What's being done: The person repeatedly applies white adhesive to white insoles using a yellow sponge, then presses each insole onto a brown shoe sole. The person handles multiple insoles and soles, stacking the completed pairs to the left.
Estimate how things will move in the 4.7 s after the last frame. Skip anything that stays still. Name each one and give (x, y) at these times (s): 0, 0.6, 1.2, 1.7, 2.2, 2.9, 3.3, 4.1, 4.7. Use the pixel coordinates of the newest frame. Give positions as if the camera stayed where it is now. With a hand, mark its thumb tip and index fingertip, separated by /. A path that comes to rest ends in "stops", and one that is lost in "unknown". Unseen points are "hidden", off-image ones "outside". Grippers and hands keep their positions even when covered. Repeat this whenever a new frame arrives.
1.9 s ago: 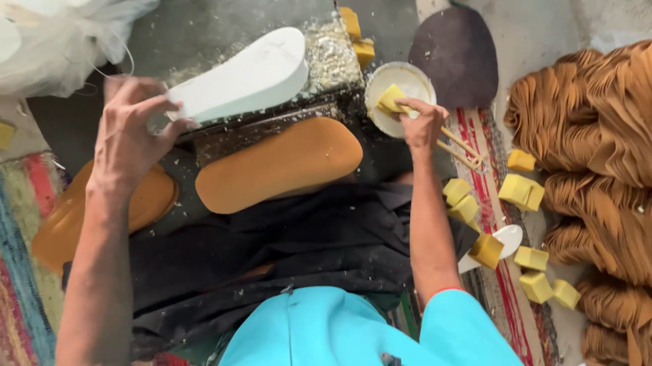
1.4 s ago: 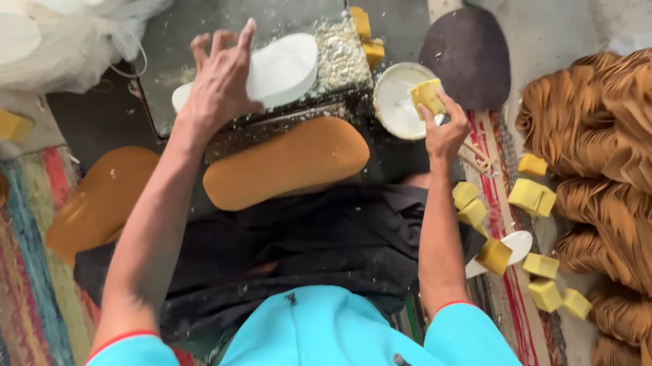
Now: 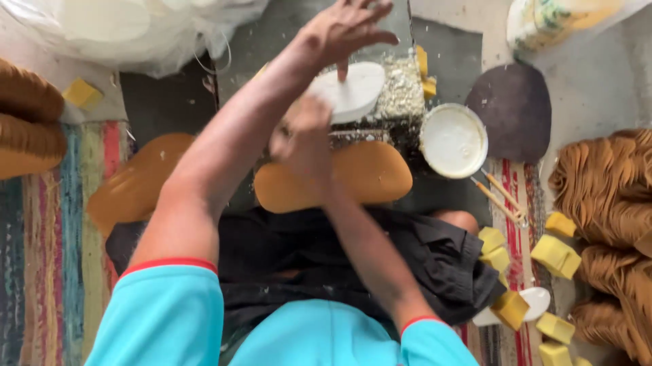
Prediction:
yellow sponge: hidden (313, 103) (406, 59) (344, 84) (343, 93) stops
white foam insole: (334, 86) (311, 85) (310, 95) (258, 162) (337, 180) (322, 176) (326, 177) (327, 178) (324, 174)
left hand: (351, 72)/(400, 39) (246, 121)/(250, 108) (246, 110)/(243, 104) (157, 183)/(150, 178) (265, 193)/(256, 184) (266, 184)/(248, 169) (268, 185)/(252, 171) (259, 191)/(271, 167) (142, 179)/(141, 176)
right hand: (279, 123)/(294, 104) (320, 131)/(316, 100) (397, 67)/(414, 50) (346, 131)/(350, 100) (393, 180)/(407, 162) (378, 184)/(373, 178) (344, 195)/(348, 170) (346, 196)/(351, 172) (376, 230)/(382, 224)

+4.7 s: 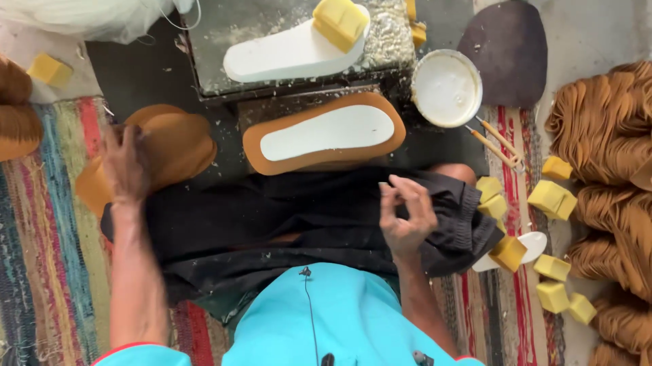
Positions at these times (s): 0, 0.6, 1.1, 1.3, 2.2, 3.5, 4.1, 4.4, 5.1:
yellow sponge: (340, 22) (340, 22) (340, 22) (340, 22) (436, 92) (351, 31) (343, 61) (357, 63) (357, 29)
white foam insole: (293, 51) (293, 51) (293, 51) (293, 51) (304, 45) (302, 60) (315, 45) (316, 47) (249, 87)
brown sole piece: (148, 155) (315, 177) (329, 132) (331, 132) stops
left hand: (143, 143)/(142, 140) (261, 202)/(263, 171) (263, 148)/(256, 130) (261, 147)/(251, 129) (242, 91)/(251, 71) (326, 6)/outside (263, 67)/(279, 38) (253, 84)/(260, 64) (141, 83)/(142, 76)
right hand: (386, 185)/(392, 177) (389, 156)/(391, 158) (385, 134)/(395, 122) (386, 134)/(400, 120) (442, 110)/(447, 94) (364, 51)/(369, 20) (343, 94)/(335, 59) (367, 88)/(351, 59) (365, 64)/(365, 26)

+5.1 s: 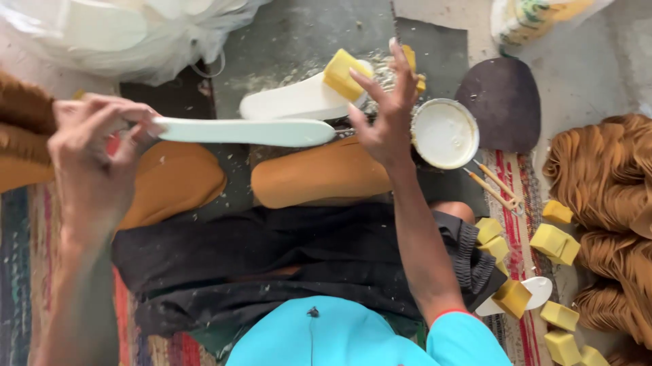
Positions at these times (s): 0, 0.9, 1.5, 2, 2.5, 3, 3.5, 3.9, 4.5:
white foam insole: (244, 131) (330, 166) (328, 166) (331, 167) (330, 168) (333, 165) (329, 163) (331, 163) (340, 166)
left hand: (146, 127)/(147, 122) (270, 176)/(250, 158) (272, 177)/(255, 161) (273, 177)/(254, 160) (275, 179)/(255, 162) (288, 187)/(307, 156) (273, 185)/(276, 177) (278, 189)/(276, 176) (306, 221)/(342, 164)
right hand: (355, 106)/(353, 74) (386, 166)/(400, 151) (381, 169)/(382, 162) (344, 186)/(357, 161) (341, 185)/(357, 162) (344, 183)/(359, 161) (341, 182)/(357, 160) (346, 184)/(363, 160) (345, 189)/(347, 141)

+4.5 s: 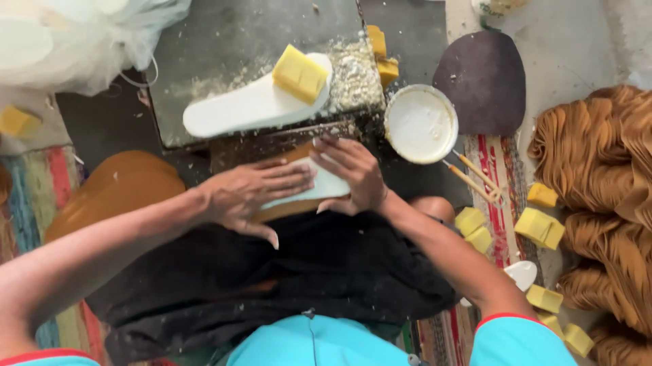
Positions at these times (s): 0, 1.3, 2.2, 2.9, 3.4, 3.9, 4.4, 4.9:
white foam insole: (311, 181) (302, 163) (309, 166) (326, 183) (329, 184) (322, 188) (152, 306) (164, 308)
brown sole piece: (306, 183) (306, 183) (309, 180) (322, 191) (326, 191) (316, 200) (139, 323) (154, 319)
stack of brown soles: (304, 187) (300, 172) (310, 173) (324, 187) (327, 189) (320, 193) (153, 311) (161, 313)
left hand: (275, 247)/(312, 182) (211, 199)/(218, 186) (227, 179)/(242, 177) (261, 229)/(240, 195) (264, 230)/(251, 202) (227, 248)/(233, 212) outside outside
right hand: (318, 208)/(316, 154) (395, 178)/(374, 178) (376, 176)/(365, 175) (385, 162)/(378, 161) (386, 158)/(377, 155) (407, 167)/(404, 162) (199, 195)/(180, 197) (179, 313)/(196, 270)

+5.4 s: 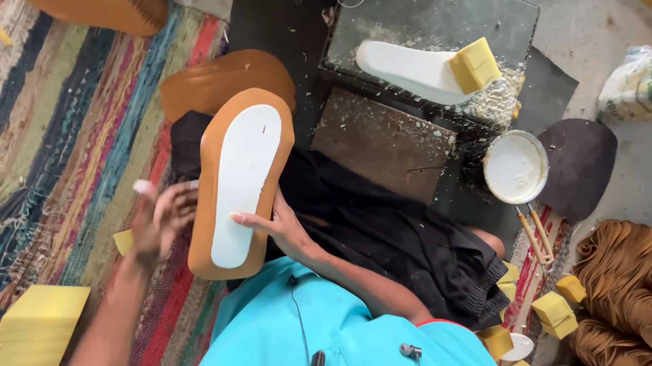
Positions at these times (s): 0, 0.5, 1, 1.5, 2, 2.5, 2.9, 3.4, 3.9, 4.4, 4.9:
white foam insole: (244, 183) (223, 173) (77, 119) (35, 77) (32, 20) (43, 4) (45, 21) outside outside outside hidden
brown sole piece: (242, 184) (222, 176) (83, 119) (39, 76) (37, 22) (46, 5) (47, 22) outside outside outside hidden
stack of brown soles: (242, 186) (223, 178) (99, 112) (52, 75) (48, 26) (58, 16) (58, 29) (53, 17) (46, 16) (165, 53) (165, 53)
left hand: (144, 194)/(198, 190) (162, 175)/(203, 172) (84, 157)/(123, 116) (56, 110)/(81, 85) (49, 62)/(75, 39) (47, 35)/(70, 46) (47, 54)/(68, 58) (127, 30)/(90, 1) (116, 10)/outside (257, 81)/(253, 69) (252, 85)/(248, 73)
right hand: (239, 220)/(250, 176) (226, 218)/(235, 152) (129, 163)/(126, 86) (121, 91)/(132, 50) (83, 17)/outside (96, 3)/outside (122, 11)/(144, 9) (314, 126)/(314, 128) (501, 205)/(486, 207) (458, 220)/(457, 219) (370, 206)/(379, 195)

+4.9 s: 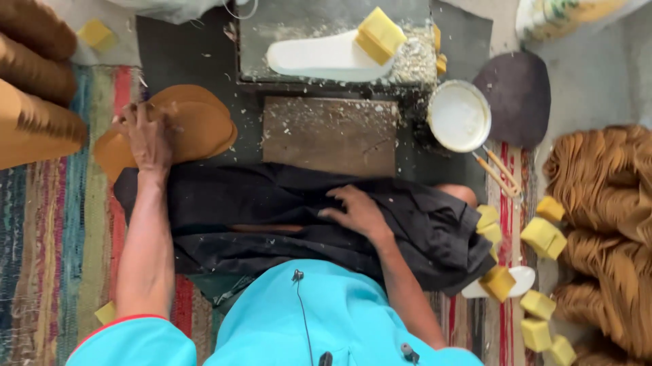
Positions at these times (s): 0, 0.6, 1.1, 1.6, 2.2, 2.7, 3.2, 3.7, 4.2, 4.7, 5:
black cloth: (311, 222) (303, 225) (307, 224) (299, 223) (313, 266) (293, 244) (290, 239) (299, 236) (302, 259) (291, 256) (293, 256)
left hand: (176, 127)/(167, 116) (220, 194)/(214, 172) (216, 190)/(208, 177) (211, 217)/(198, 209) (167, 260)/(164, 254) (198, 198)/(193, 195) (238, 201)/(238, 193) (278, 248)/(283, 226) (253, 286)/(266, 267) (262, 246)/(276, 221) (286, 268)/(304, 249)
right hand: (328, 207)/(334, 193) (330, 226)/(332, 223) (377, 211)/(382, 204) (422, 224)/(429, 217) (469, 290)/(470, 286) (445, 215)/(448, 212) (411, 195)/(413, 193) (385, 235)/(389, 222) (426, 218)/(430, 211) (452, 227)/(480, 226) (472, 248)/(485, 245)

